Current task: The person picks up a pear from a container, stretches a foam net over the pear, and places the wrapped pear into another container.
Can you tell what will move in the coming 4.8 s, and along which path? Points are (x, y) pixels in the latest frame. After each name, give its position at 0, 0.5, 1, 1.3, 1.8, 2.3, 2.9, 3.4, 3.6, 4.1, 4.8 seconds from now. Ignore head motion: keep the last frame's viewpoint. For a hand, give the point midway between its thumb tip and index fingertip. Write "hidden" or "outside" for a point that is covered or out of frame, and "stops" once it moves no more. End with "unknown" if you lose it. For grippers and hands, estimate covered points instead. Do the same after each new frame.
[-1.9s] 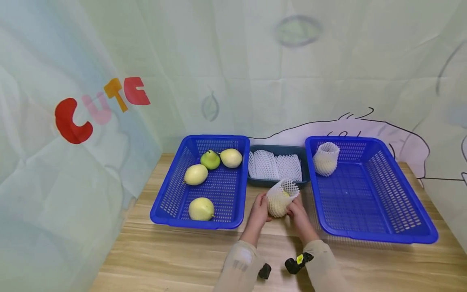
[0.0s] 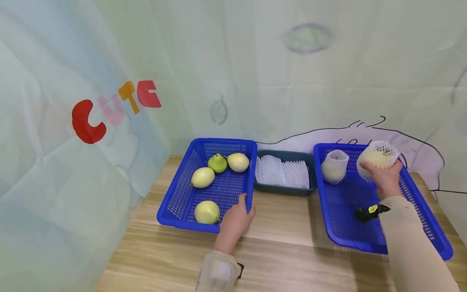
pear wrapped in white foam net: (377, 161) (371, 169) (366, 169) stops
round yellow pear: (207, 213) (207, 213) (207, 213) (207, 213) (207, 213) (207, 213) (212, 214) (224, 192) (234, 188) (255, 175) (281, 177)
left hand: (240, 198) (241, 199) (241, 201) (241, 199) (242, 198) (209, 177) (204, 211) (221, 191) (230, 186) (249, 171) (272, 172)
right hand: (366, 158) (364, 169) (360, 170) (374, 162) (317, 184) (312, 187) stops

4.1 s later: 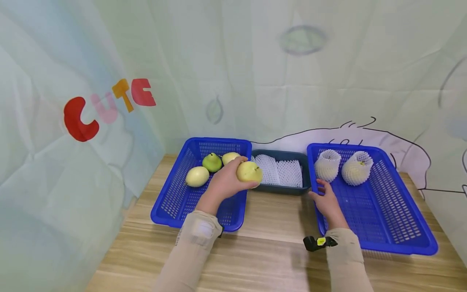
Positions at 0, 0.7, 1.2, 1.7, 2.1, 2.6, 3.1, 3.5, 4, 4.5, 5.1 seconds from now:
round yellow pear: (250, 174) (275, 176) (277, 193) (279, 204) stops
white foam net: (289, 173) (289, 173) (289, 173) (289, 173) (289, 173) (289, 173) (289, 173) (289, 173) (284, 173) (289, 159) (279, 171)
left hand: (243, 170) (266, 171) (268, 187) (271, 200) (271, 201) (259, 186) (236, 192) (236, 193) (236, 194) (237, 193) (264, 182)

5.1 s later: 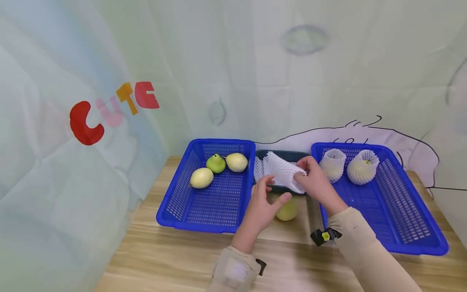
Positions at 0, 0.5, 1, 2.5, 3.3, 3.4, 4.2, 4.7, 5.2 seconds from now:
round yellow pear: (286, 209) (286, 209) (286, 209) (286, 209) (286, 209) (286, 209) (286, 208) (284, 188) (290, 183)
white foam net: (284, 172) (282, 170) (283, 164) (290, 196) (287, 201) (286, 202) (286, 203) (285, 180) (291, 178)
left hand: (269, 183) (250, 178) (247, 178) (268, 193) (263, 201) (263, 203) (265, 201) (261, 183) (264, 183)
right hand: (289, 169) (293, 173) (301, 170) (292, 188) (289, 199) (290, 200) (287, 196) (287, 182) (285, 183)

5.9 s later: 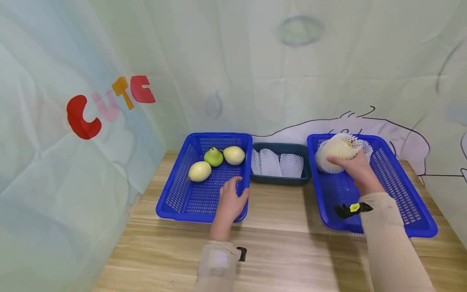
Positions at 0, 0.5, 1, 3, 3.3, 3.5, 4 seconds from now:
round yellow pear: (339, 152) (334, 174) stops
white foam net: (340, 151) (335, 173) (333, 175) (337, 173) stops
pale yellow pear: (200, 171) (200, 171) (200, 171) (200, 171) (200, 171) (202, 171) (212, 172)
left hand: (239, 183) (239, 191) (239, 190) (230, 175) (195, 156) (193, 166) (206, 171)
right hand: (329, 152) (320, 172) (322, 173) (303, 175) stops

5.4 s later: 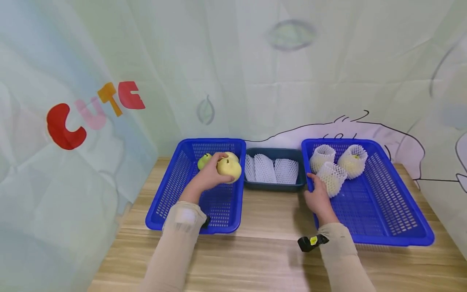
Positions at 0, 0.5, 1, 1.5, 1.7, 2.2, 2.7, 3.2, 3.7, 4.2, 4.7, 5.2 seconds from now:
pale yellow pear: (229, 170) (249, 171) (272, 177) (278, 191) (279, 197) (279, 203) stops
white foam net: (264, 169) (264, 169) (264, 169) (264, 169) (264, 169) (264, 169) (264, 169) (264, 169) (264, 169) (261, 166) (284, 171) (274, 184)
left hand: (222, 167) (243, 167) (265, 173) (271, 186) (271, 192) (272, 199) (268, 197) (231, 196) (231, 198) (231, 199) (233, 187) (245, 181)
right hand: (299, 182) (299, 182) (299, 182) (299, 179) (299, 179) (299, 178) (298, 178) (296, 178) (259, 144) (262, 164) (284, 166) (288, 175)

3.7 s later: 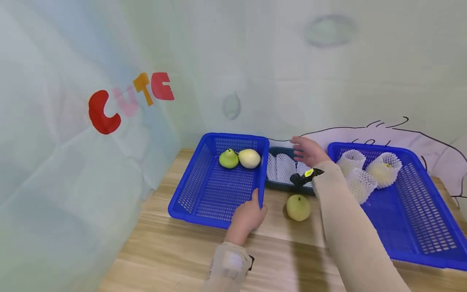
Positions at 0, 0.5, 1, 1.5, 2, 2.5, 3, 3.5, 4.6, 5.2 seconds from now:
white foam net: (285, 167) (287, 166) (314, 173) (305, 185) (293, 180) (301, 180) (298, 175) (287, 167) (303, 173) (297, 200)
left hand: (251, 196) (251, 196) (254, 185) (268, 180) (266, 175) (277, 179) (264, 178) (265, 180) (269, 179) (279, 192)
right hand: (283, 144) (284, 164) (309, 169) (314, 178) (297, 186) (303, 187) (309, 180) (317, 177) (309, 177) (305, 191)

